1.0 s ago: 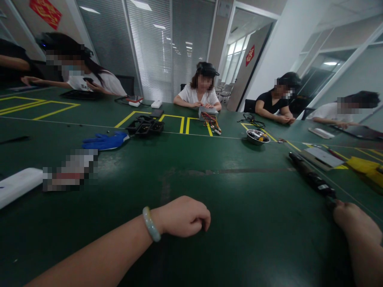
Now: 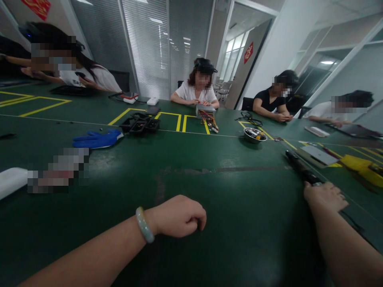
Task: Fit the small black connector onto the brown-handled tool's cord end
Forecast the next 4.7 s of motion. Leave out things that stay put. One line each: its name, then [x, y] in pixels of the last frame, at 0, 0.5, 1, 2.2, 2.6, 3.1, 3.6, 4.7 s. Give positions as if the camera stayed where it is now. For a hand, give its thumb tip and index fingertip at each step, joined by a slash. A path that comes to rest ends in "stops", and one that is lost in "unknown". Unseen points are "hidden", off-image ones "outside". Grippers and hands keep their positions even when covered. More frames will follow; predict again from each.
brown-handled electric screwdriver: [306, 172] [283, 167] [188, 165] [168, 177] stops
small black connector: hidden hidden hidden [223, 192] [220, 172] [218, 186] [217, 192] [207, 201]
left hand: [196, 222]/[203, 232] [196, 223]/[202, 231] [199, 194]/[204, 174] [197, 196]/[195, 182] [198, 197]/[192, 186] [198, 199]/[192, 185] [200, 201]/[201, 194] [197, 200]/[201, 197]
right hand: [307, 180]/[328, 185] [279, 171]/[291, 181] [201, 180]/[206, 177] [225, 194]/[222, 190] [218, 174]/[218, 171] [221, 188]/[217, 186] [222, 193]/[224, 196] [209, 201]/[212, 203]

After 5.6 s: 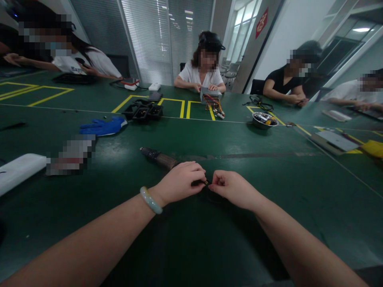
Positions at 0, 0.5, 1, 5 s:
brown-handled electric screwdriver: [170, 163] [170, 164] [171, 163] [309, 162]
left hand: [203, 184]/[206, 183] [203, 185]/[206, 182] [203, 186]/[209, 176] [199, 201]/[204, 210]
right hand: [211, 187]/[216, 189] [210, 185]/[215, 188] [209, 182]/[209, 182] [315, 174]/[336, 173]

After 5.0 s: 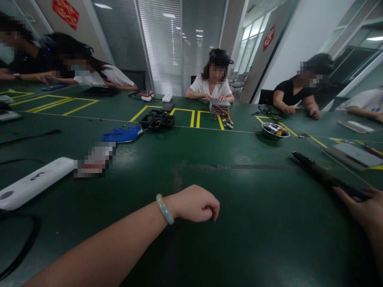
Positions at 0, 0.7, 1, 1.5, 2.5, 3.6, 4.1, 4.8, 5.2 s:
brown-handled electric screwdriver: [326, 175] [202, 161] [179, 171] stops
small black connector: hidden hidden hidden [235, 192] [227, 200] [216, 192] [215, 190] stops
left hand: [211, 211]/[215, 221] [208, 193]/[221, 171] [207, 189]/[211, 170] [210, 190]/[211, 181] [211, 195]/[216, 192] [212, 193]/[214, 190] [212, 193]/[214, 189] stops
right hand: [334, 189]/[359, 189] [213, 174]/[217, 166] [227, 179]/[226, 175] [239, 192]/[240, 194] [232, 202]/[235, 205] [219, 195]/[223, 199] stops

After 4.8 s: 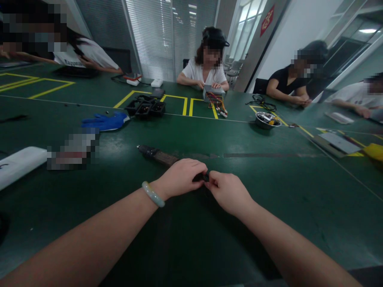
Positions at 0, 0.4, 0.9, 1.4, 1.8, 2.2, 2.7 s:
left hand: [203, 182]/[205, 177] [202, 181]/[205, 176] [202, 182]/[205, 176] [204, 180]/[206, 175] [205, 181]/[205, 175] [204, 181]/[204, 176] [202, 207]/[208, 211]
right hand: [209, 182]/[212, 186] [210, 183]/[213, 186] [209, 183]/[211, 186] [207, 183]/[207, 185] [209, 180]/[209, 181] [211, 178]/[212, 170] [210, 174]/[208, 177]

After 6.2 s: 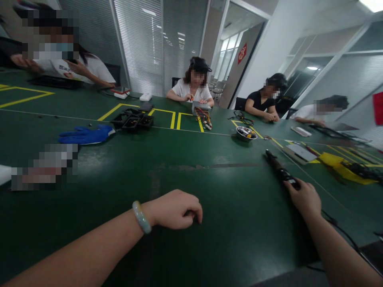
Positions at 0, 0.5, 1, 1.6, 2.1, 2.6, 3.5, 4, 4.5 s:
brown-handled electric screwdriver: [282, 171] [173, 166] [155, 176] [156, 177] [151, 174] stops
small black connector: hidden hidden hidden [217, 190] [219, 166] [197, 184] [191, 184] stops
left hand: [191, 218]/[200, 224] [192, 196]/[202, 172] [194, 201]/[196, 169] [191, 191]/[194, 181] [185, 184]/[187, 177] [186, 185]/[187, 178] [188, 185]/[188, 182] stops
right hand: [286, 181]/[293, 180] [194, 184]/[194, 171] [201, 180]/[200, 169] [223, 194]/[219, 184] [221, 171]/[218, 167] [200, 186]/[198, 185] [194, 186]/[191, 187] stops

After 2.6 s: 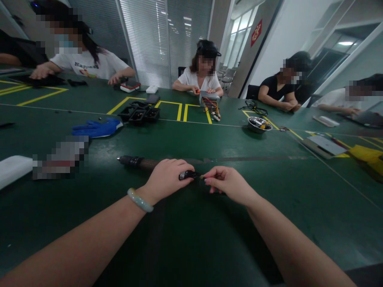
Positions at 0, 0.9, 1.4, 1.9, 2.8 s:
small black connector: [204, 178] [198, 178] stops
right hand: [207, 180]/[205, 179] [201, 180]/[198, 181] [200, 178]/[197, 178] [199, 179]/[196, 179] [199, 175]/[197, 174]

